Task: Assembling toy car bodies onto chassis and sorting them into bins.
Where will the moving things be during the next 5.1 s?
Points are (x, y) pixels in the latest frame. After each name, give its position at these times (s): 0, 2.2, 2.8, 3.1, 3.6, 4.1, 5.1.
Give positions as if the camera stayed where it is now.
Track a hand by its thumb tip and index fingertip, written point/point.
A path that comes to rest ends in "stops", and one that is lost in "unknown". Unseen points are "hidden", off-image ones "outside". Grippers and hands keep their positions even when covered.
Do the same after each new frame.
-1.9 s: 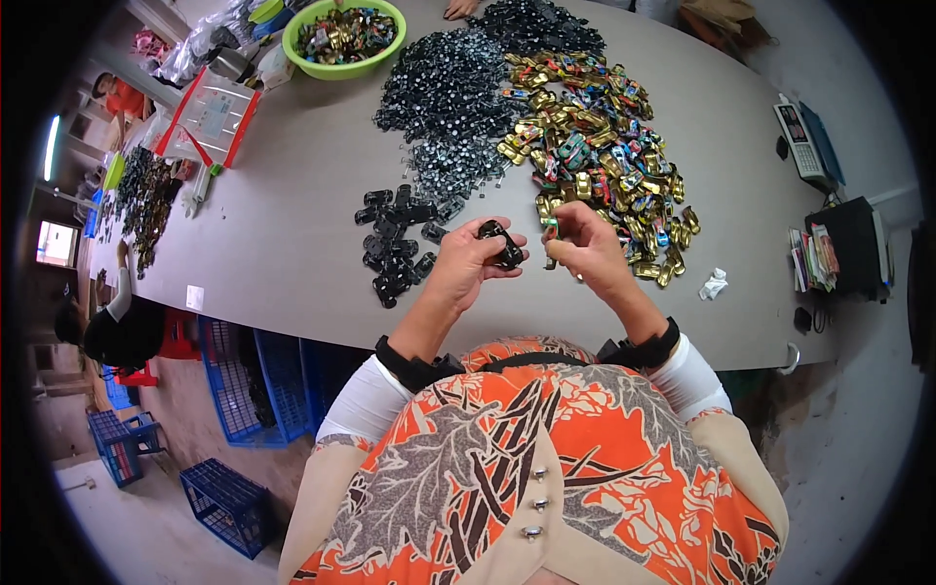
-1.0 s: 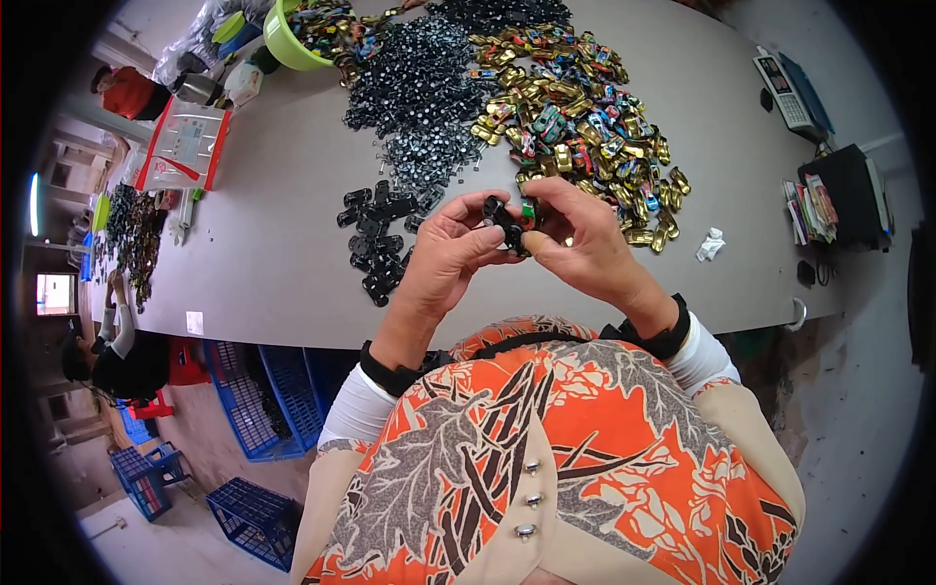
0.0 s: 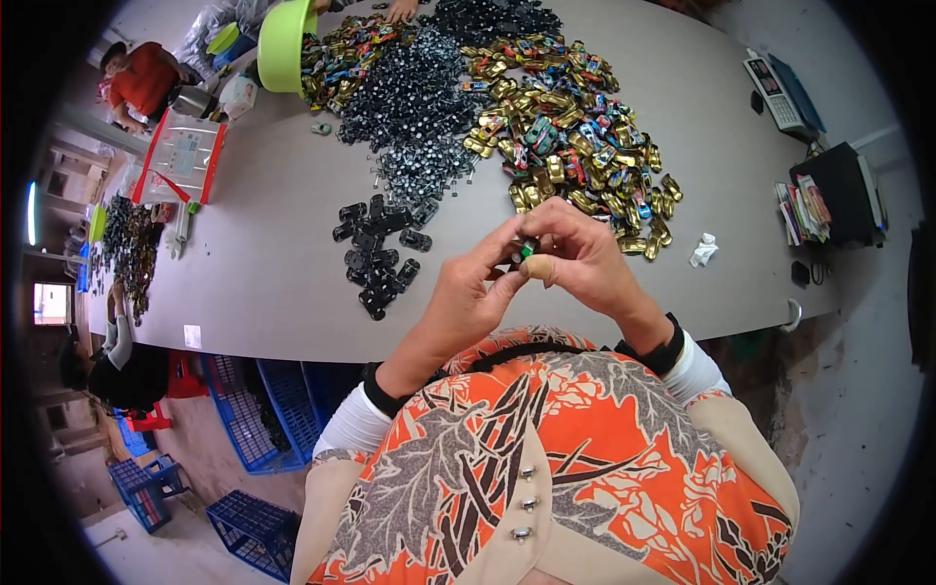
black toy car chassis: (515, 256) (469, 319) hidden hidden hidden hidden hidden
green and gold toy car body: (525, 252) (472, 315) hidden hidden hidden hidden hidden
black toy car chassis: (415, 240) (415, 240) (415, 240) (405, 230) (451, 257) (467, 277) (496, 264)
green and gold toy car body: hidden (555, 249) (547, 238) (537, 256) (521, 260) (483, 281) (504, 265)
left hand: (523, 274)/(526, 221) (474, 329)/(475, 322) (358, 332)/(347, 321) (426, 253)/(427, 249) (461, 256)/(453, 252) (468, 272)/(480, 258) (494, 240)/(507, 240)
right hand: (531, 263)/(529, 244) (479, 318)/(484, 316) (559, 244)/(554, 238) (552, 259)/(546, 250) (529, 258)/(527, 254) (492, 270)/(486, 261) (530, 268)/(512, 261)

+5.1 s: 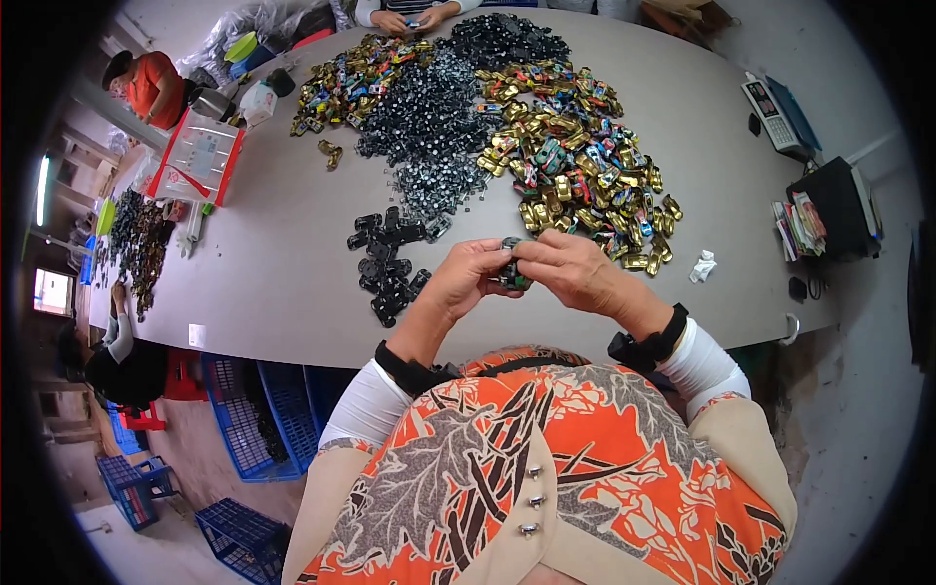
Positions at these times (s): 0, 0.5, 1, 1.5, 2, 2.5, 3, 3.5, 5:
black toy car chassis: (509, 269) (502, 269) (510, 261) (460, 218) (482, 233) (492, 242) (490, 252) (486, 255) (487, 238)
green and gold toy car body: (519, 266) (505, 254) (512, 248) (515, 218) (510, 221) (505, 230) (496, 247) (495, 249) (515, 227)
left hand: (508, 248)/(519, 249) (497, 248)/(516, 249) (512, 253)/(522, 245) (446, 215)/(457, 188) (469, 229)/(477, 198) (484, 233)/(493, 211) (483, 239)/(495, 227) (481, 245)/(495, 227) (474, 233)/(487, 208)
right hand: (541, 275)/(525, 267) (527, 268)/(523, 247) (520, 262)/(520, 242) (527, 230)/(529, 186) (520, 244)/(524, 207) (515, 244)/(515, 215) (507, 241)/(501, 237) (520, 244)/(508, 246) (522, 251)/(526, 217)

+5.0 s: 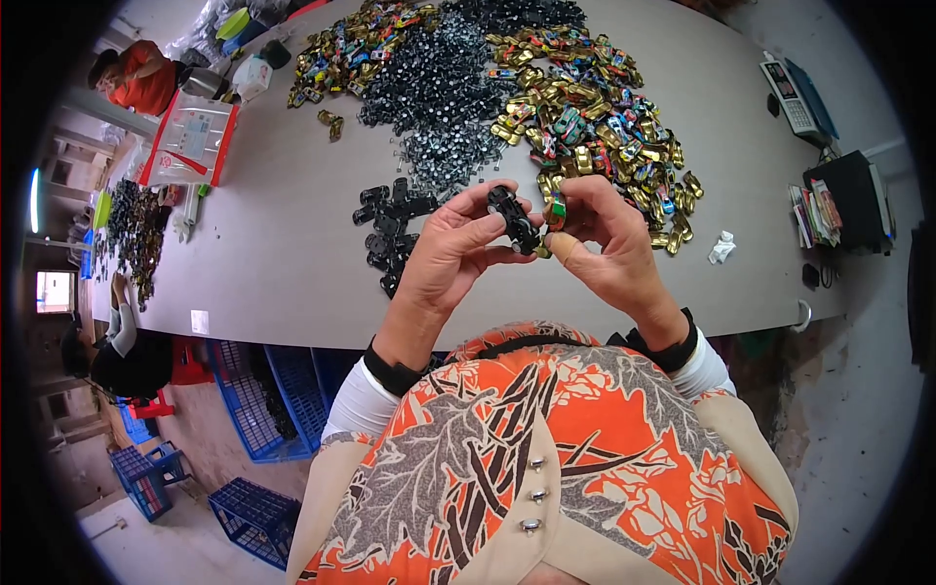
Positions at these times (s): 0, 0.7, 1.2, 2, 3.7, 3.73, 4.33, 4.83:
black toy car chassis: (513, 219) (524, 235) (528, 235) (524, 254) (467, 281) (467, 283) (387, 332) hidden
green and gold toy car body: (553, 214) (535, 228) (537, 228) (533, 249) (477, 266) (476, 268) (392, 325) hidden
left hand: (501, 214)/(513, 185) (522, 239)/(528, 199) (537, 252)/(545, 208) (536, 260)/(531, 254) (471, 273)/(475, 269) (473, 274)/(477, 270) (391, 331)/(395, 324) (333, 349)/(327, 346)
right hand: (554, 237)/(560, 199) (543, 242)/(537, 209) (542, 242)/(543, 220) (544, 257)/(540, 247) (487, 258)/(487, 264) (489, 259)/(489, 265) (581, 167)/(578, 173) (617, 206)/(616, 209)

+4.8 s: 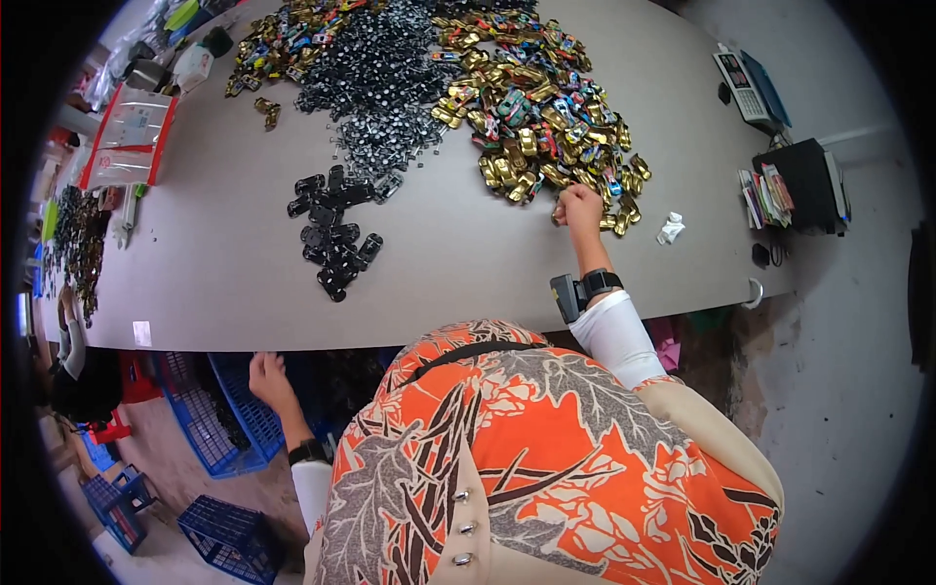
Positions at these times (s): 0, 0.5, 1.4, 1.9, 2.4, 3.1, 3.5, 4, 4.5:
black toy car chassis: (388, 186) (389, 186) (439, 226) (460, 219) (461, 217) (453, 216) (470, 215) (449, 199) (451, 199)
white and green toy car body: hidden (536, 187) (513, 224) (475, 219) (469, 211) (463, 213) (476, 218) (471, 198) (473, 193)
left hand: (273, 356)/(267, 352) (392, 198)/(390, 193) (450, 234)/(440, 225) (455, 217)/(457, 213) (456, 213)/(463, 205) (448, 212)/(456, 202) (465, 227)/(469, 199) (440, 198)/(447, 188) (441, 198)/(452, 187)
right hand: (559, 188)/(559, 191) (538, 195)/(547, 182) (512, 237)/(514, 215) (475, 228)/(464, 207) (470, 226)/(469, 209) (475, 222)/(467, 210) (481, 202)/(480, 208) (474, 198)/(478, 179) (474, 198)/(478, 174)

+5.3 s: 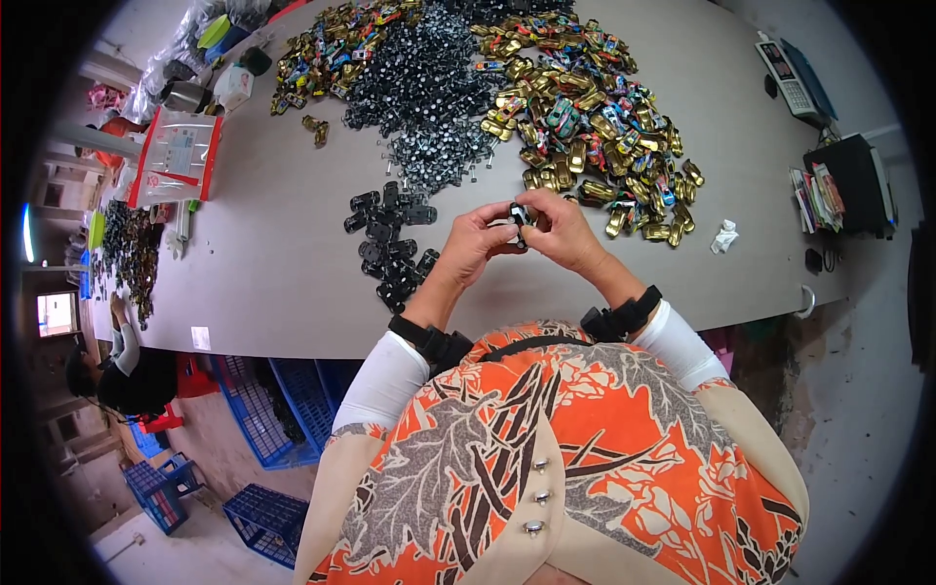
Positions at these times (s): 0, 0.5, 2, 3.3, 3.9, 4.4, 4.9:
black toy car chassis: (516, 230) (516, 225) (519, 244) (520, 241) (504, 226) (511, 238) (503, 254)
white and green toy car body: (521, 221) (522, 222) (526, 241) (526, 245) (514, 225) (516, 237) (503, 250)
left hand: (516, 228)/(520, 207) (516, 225)/(523, 205) (520, 227)/(540, 229) (524, 247)/(518, 224) (507, 217)/(505, 201) (514, 248)/(515, 203) (502, 261)/(499, 221)
right hand: (525, 227)/(521, 205) (526, 226)/(523, 206) (535, 221)/(532, 204) (531, 242)/(526, 229) (524, 232)/(525, 234) (519, 241)/(514, 237) (510, 251)/(504, 248)

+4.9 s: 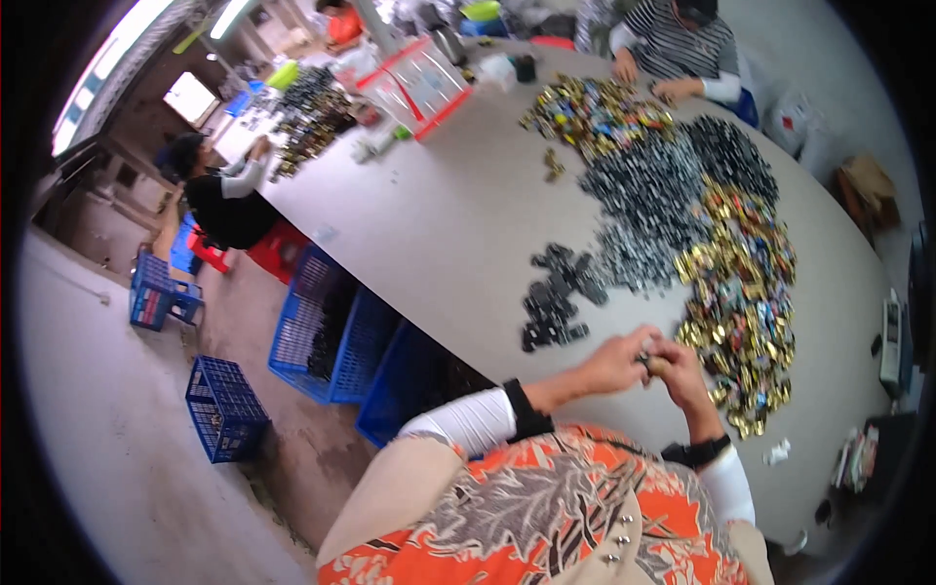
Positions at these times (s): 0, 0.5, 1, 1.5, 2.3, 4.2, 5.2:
black toy car chassis: (643, 361) (533, 370) hidden hidden hidden hidden hidden
white and green toy car body: (646, 358) (539, 372) hidden hidden hidden hidden hidden
red plastic stool: hidden hidden hidden (580, 567) (562, 575) hidden hidden
left hand: (642, 366)/(659, 336) (533, 378)/(543, 362) (451, 357)/(450, 353) (530, 364)/(523, 353) (560, 389)/(543, 386) (568, 415)/(548, 414) (618, 262)/(620, 259)
right hand: (648, 362)/(645, 357) (609, 380)/(609, 381) (680, 433)/(678, 431) (672, 545)/(672, 544) (545, 551)/(544, 550) (641, 541)/(639, 538) (673, 373)/(670, 368)

